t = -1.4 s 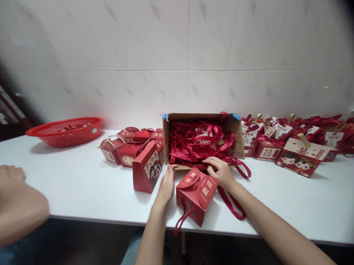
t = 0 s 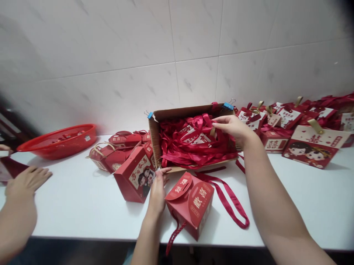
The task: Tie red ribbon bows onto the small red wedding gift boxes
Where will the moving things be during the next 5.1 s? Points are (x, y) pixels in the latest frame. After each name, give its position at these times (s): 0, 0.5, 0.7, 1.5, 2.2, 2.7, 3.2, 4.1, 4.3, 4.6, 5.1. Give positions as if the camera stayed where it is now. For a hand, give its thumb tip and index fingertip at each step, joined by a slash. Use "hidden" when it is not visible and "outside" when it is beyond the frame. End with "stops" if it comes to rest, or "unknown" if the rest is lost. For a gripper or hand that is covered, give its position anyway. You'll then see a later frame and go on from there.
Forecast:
cardboard box of red ribbons: (194, 140) (195, 139) (194, 139) (196, 139) (195, 138) (196, 139) (195, 136) (187, 136) stops
red gift box with bride and groom picture: (136, 174) (136, 174) (136, 174) (136, 174) (136, 174) (136, 174) (136, 174) (136, 174) (136, 174) (137, 174) (158, 182)
gold strap handle: (213, 131) (221, 118) (228, 116) (217, 119) hidden hidden (227, 129) (223, 131) (222, 125) (208, 136) (173, 146)
left hand: (157, 170)/(170, 170) (157, 170)/(169, 170) (157, 170)/(170, 170) (157, 170)/(170, 170) (157, 171)/(169, 170) (159, 171)/(170, 171) (160, 171)/(163, 162) (144, 180)/(136, 174) (133, 173)/(94, 173) (132, 169)/(124, 165) (147, 171)/(146, 170)
right hand: (211, 125)/(209, 123) (222, 115)/(223, 110) (235, 106)/(236, 99) (219, 126)/(217, 124) (217, 126)/(210, 121) (223, 133)/(219, 129) (219, 116)/(220, 113) (217, 118)/(220, 115) (217, 112)/(222, 107) (202, 122)/(203, 114) (176, 157)/(171, 150)

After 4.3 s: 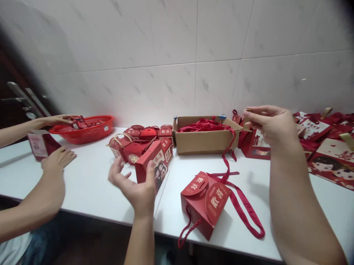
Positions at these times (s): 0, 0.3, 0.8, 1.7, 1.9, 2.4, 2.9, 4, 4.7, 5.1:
red gift box with bride and groom picture: (153, 163) (153, 165) (172, 176) (177, 179) (178, 179) (177, 179) (177, 179) (180, 177) stops
gold strap handle: (245, 127) (231, 136) (194, 142) hidden hidden hidden hidden hidden (179, 168) (179, 165)
left hand: (154, 163)/(122, 157) (153, 159)/(145, 154) (166, 163)/(164, 162) (172, 165)/(170, 166) (172, 165)/(170, 166) (172, 165)/(170, 166) (172, 166)/(170, 167) (174, 167)/(171, 167) (178, 168)/(171, 168) (177, 166)/(169, 167)
right hand: (242, 113)/(247, 109) (227, 122)/(228, 114) (196, 153)/(191, 146) (180, 164)/(177, 168) (179, 163)/(176, 167) (181, 162)/(177, 166) (179, 166)/(176, 166) (180, 164)/(180, 163) (181, 166)/(177, 166) (181, 165)/(182, 169)

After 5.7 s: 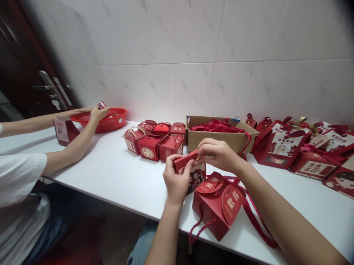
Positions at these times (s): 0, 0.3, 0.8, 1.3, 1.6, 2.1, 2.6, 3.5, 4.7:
red gift box with bride and groom picture: (193, 172) (191, 168) (191, 168) (191, 168) (191, 168) (161, 176) hidden hidden hidden
gold strap handle: (198, 158) (204, 173) (211, 202) (199, 185) (233, 190) hidden hidden hidden hidden
left hand: (191, 160)/(181, 157) (189, 170)/(191, 161) (202, 187)/(208, 188) (192, 183)/(194, 185) (192, 166)/(159, 144) (159, 174)/(147, 168) unknown
right hand: (199, 158)/(202, 161) (211, 178)/(217, 170) (215, 212)/(220, 193) (201, 205)/(212, 193) (238, 208)/(255, 195) unknown

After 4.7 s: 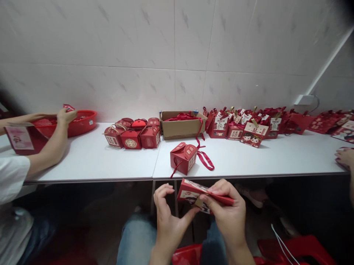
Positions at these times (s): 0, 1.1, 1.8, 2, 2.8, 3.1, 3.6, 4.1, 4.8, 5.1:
red gift box with bride and groom picture: (202, 197) (189, 210) (186, 210) (186, 210) (189, 208) (189, 207) (187, 205) (185, 207) (186, 226) (186, 226)
gold strap handle: (200, 202) (175, 219) (177, 217) (177, 217) (183, 223) (184, 223) (180, 216) (178, 216) (181, 209) (184, 210)
left hand: (192, 204)/(173, 191) (172, 211)/(180, 204) (182, 209)/(186, 207) (182, 209)/(187, 213) (191, 220)/(189, 217) (191, 219)/(191, 218) (186, 215)/(184, 208) (184, 211)/(179, 204) (183, 211)/(177, 198) (182, 210)/(178, 195)
right hand: (201, 195)/(214, 201) (186, 221)/(193, 219) (184, 221)/(191, 217) (184, 219)/(191, 216) (189, 218)/(189, 208) (190, 219)/(191, 211) (186, 212)/(191, 212) (184, 211)/(188, 213) (186, 213)/(187, 209) (190, 212)/(188, 213)

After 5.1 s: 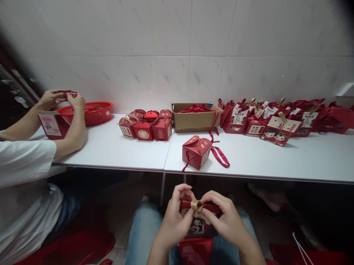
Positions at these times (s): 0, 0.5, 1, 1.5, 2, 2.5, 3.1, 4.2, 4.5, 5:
red gift box with bride and groom picture: (198, 221) (197, 222) (195, 212) (197, 205) (231, 183) (256, 131) (254, 129) (244, 126) stops
square red gift box with cord handle: (197, 152) (197, 152) (197, 152) (197, 152) (197, 152) (197, 152) (197, 152) (197, 152) (188, 141) (183, 138)
gold strap handle: (196, 205) (196, 207) (200, 203) (211, 191) (229, 153) (253, 113) (259, 112) (250, 113) stops
long red satin ribbon: (221, 157) (221, 157) (221, 157) (221, 157) (221, 157) (221, 157) (221, 157) (221, 157) (224, 149) (229, 144)
left hand: (194, 205)/(190, 189) (194, 204)/(190, 188) (192, 205)/(188, 188) (191, 206)/(185, 188) (185, 195)/(181, 175) (186, 192)/(182, 176) (187, 190)/(183, 175) (197, 167)/(177, 152) (190, 148)/(174, 133) (183, 146)/(171, 138)
right hand: (202, 208)/(201, 208) (203, 206)/(201, 209) (207, 202)/(205, 206) (211, 199)/(214, 186) (247, 188)/(247, 176) (249, 146)/(255, 145) (241, 143)/(251, 138) (238, 136)/(239, 135) (217, 148)/(217, 148) (236, 137)/(236, 140)

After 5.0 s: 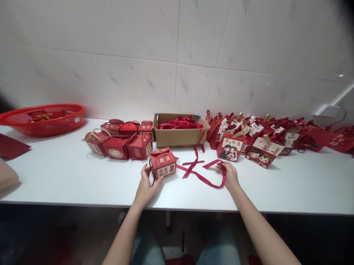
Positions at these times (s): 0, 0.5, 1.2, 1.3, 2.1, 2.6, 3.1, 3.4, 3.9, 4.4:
square red gift box with cord handle: (163, 163) (162, 164) (162, 164) (162, 164) (162, 164) (165, 166) (168, 180) (170, 181) (168, 183) (166, 183)
long red satin ribbon: (213, 183) (201, 174) (196, 186) (191, 196) outside (165, 252) (176, 224) (172, 224) (173, 216) hidden
left hand: (161, 176)/(149, 164) (159, 177)/(147, 167) (154, 180)/(143, 172) (161, 189)/(162, 190) (161, 189)/(163, 186) (162, 168)/(159, 154) (164, 180)/(164, 168) (166, 177)/(170, 167) (167, 168)/(168, 171) (164, 171)/(160, 164)
right hand: (222, 163)/(222, 165) (223, 162)/(227, 169) (213, 164)/(218, 169) (206, 168)/(209, 173) (179, 188)/(177, 190) (180, 168)/(183, 178) (177, 171)/(180, 178) (173, 171)/(176, 180) (173, 165)/(178, 170) (181, 148)/(178, 149)

